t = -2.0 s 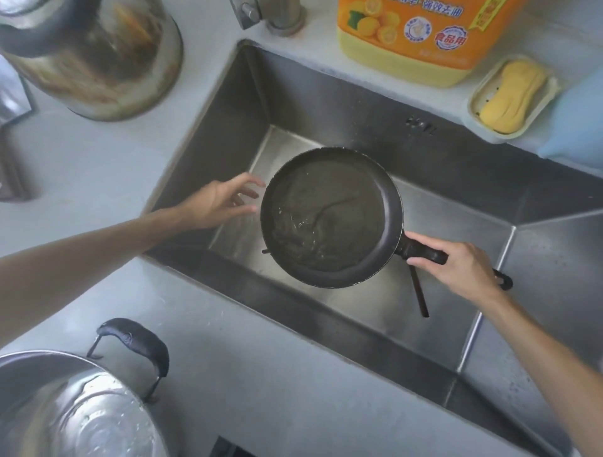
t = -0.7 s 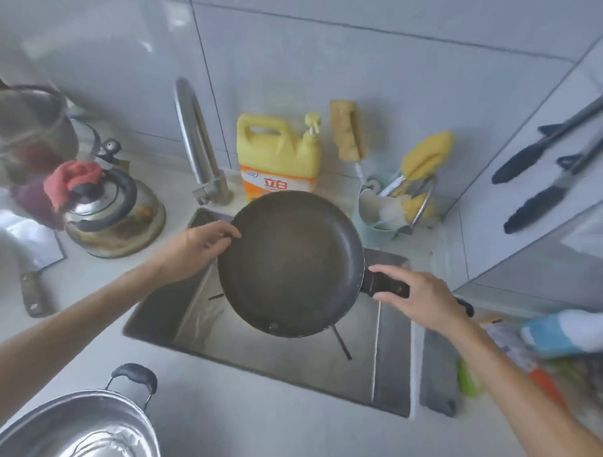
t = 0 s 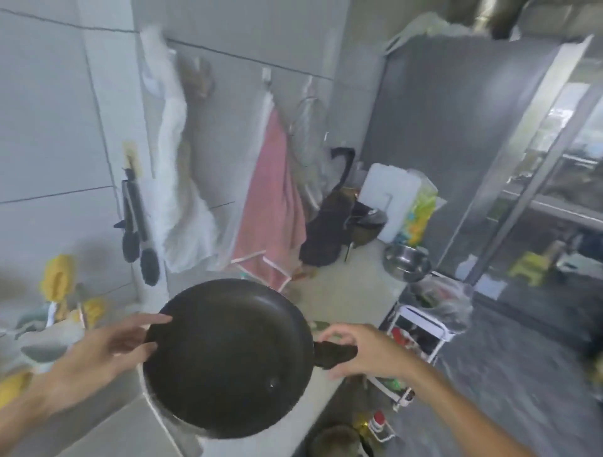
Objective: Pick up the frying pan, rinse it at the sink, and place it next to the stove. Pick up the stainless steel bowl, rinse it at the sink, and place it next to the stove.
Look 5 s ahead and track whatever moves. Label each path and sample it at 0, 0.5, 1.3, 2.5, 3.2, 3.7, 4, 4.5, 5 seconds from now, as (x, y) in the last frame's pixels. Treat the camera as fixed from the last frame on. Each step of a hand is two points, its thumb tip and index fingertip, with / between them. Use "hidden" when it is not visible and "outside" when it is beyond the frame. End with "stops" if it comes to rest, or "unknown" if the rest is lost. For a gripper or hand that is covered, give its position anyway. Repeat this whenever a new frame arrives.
black frying pan: (229, 357) outside outside outside outside outside stops
left hand: (151, 350)/(170, 319) (529, 336)/(564, 327) outside outside outside outside outside outside outside
right hand: (326, 376)/(315, 342) outside outside outside outside outside outside outside outside

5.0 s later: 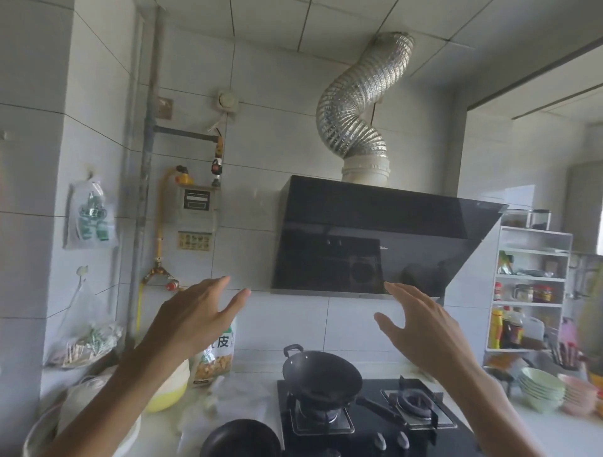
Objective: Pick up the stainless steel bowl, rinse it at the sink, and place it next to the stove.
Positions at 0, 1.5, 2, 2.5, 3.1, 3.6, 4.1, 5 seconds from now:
left hand: (248, 284)/(230, 268) outside outside unknown
right hand: (374, 307)/(382, 275) outside unknown

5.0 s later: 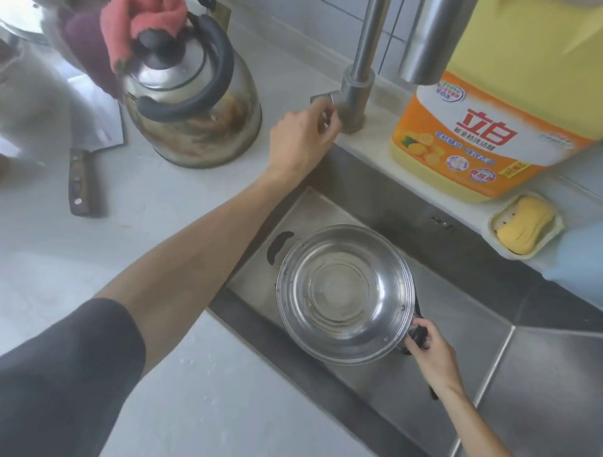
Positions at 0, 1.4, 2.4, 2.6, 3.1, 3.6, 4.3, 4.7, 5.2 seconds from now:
stainless steel bowl with two black handles: (345, 294) (361, 279) (353, 256) (369, 242) (320, 285) (387, 247) (339, 280) (351, 242) (349, 278)
left hand: (333, 111)/(328, 117) (261, 279)/(261, 285) (241, 268)/(250, 273) (252, 256)/(264, 260) (224, 214)/(230, 220) (273, 264)/(283, 270) (235, 255)/(244, 249) (238, 234)/(243, 222) (240, 262)/(251, 243)
right hand: (403, 339)/(406, 327) (461, 265)/(449, 243) (460, 249)/(456, 223) (485, 266)/(487, 251) (397, 311)/(389, 299) (507, 254)/(510, 235) (444, 287)/(440, 257) (456, 298)/(460, 271) (455, 288)/(448, 257)

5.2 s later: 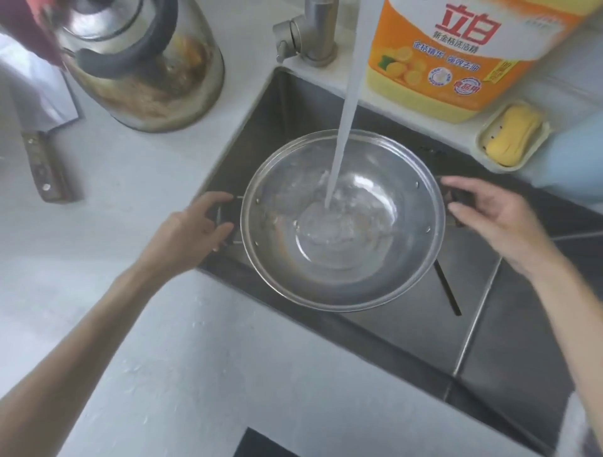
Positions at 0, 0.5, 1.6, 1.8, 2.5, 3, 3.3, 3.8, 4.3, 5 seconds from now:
stainless steel bowl with two black handles: (342, 220) (345, 202) (390, 200) (370, 203) (324, 204) (332, 192) (335, 191) (344, 187) (348, 199) (331, 212)
left hand: (230, 222)/(238, 201) (229, 173)/(236, 164) (282, 187)/(291, 181) (266, 174)/(275, 167) (220, 185)/(221, 193) (232, 147)/(239, 138) (233, 179)/(237, 178) (231, 167)/(246, 161) (245, 209)/(254, 210) (242, 163)/(250, 167)
right hand: (447, 210)/(437, 180) (442, 236)/(442, 216) (513, 212)/(527, 210) (475, 230)/(484, 227) (424, 212)/(407, 203) (402, 228)/(401, 221) (431, 196)/(421, 183) (430, 222)/(429, 210) (448, 180)/(438, 169) (392, 243)/(385, 233)

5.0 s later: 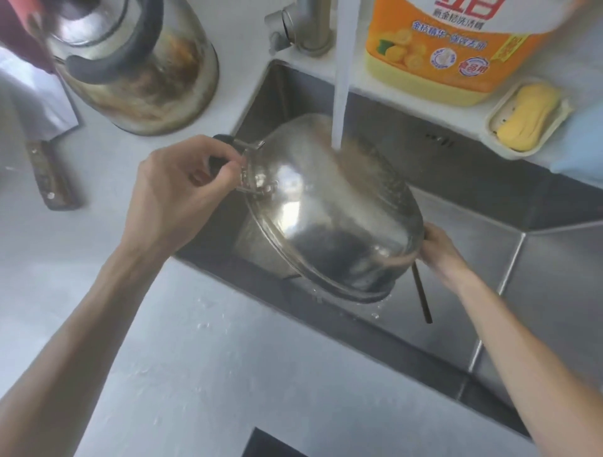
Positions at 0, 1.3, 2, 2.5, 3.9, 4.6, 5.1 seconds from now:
stainless steel bowl with two black handles: (333, 208) (347, 195) (366, 220) (351, 228) (348, 234) (357, 227) (424, 179)
left hand: (235, 163)/(243, 167) (245, 211)/(239, 195) (241, 210)/(273, 192) (267, 222)/(272, 207) (296, 112)/(278, 59) (270, 231)/(277, 215) (249, 184)/(267, 172)
right hand: (400, 237)/(392, 227) (437, 200)/(444, 178) (471, 237)/(452, 215) (428, 257)/(428, 238) (421, 257)/(421, 240) (437, 265)/(438, 249) outside

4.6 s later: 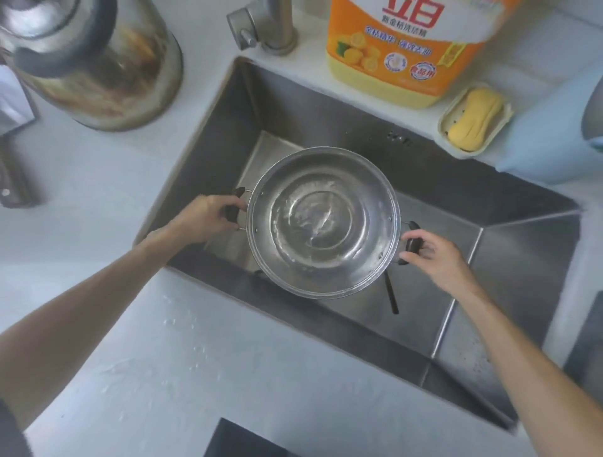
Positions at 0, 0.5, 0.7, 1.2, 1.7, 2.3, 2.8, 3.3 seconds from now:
stainless steel bowl with two black handles: (323, 222) (372, 177) (435, 169) outside hidden hidden hidden hidden
left hand: (239, 227)/(247, 211) (209, 180)/(224, 169) (216, 179)/(237, 162) outside unknown
right hand: (399, 257)/(398, 243) (540, 258)/(539, 261) outside unknown

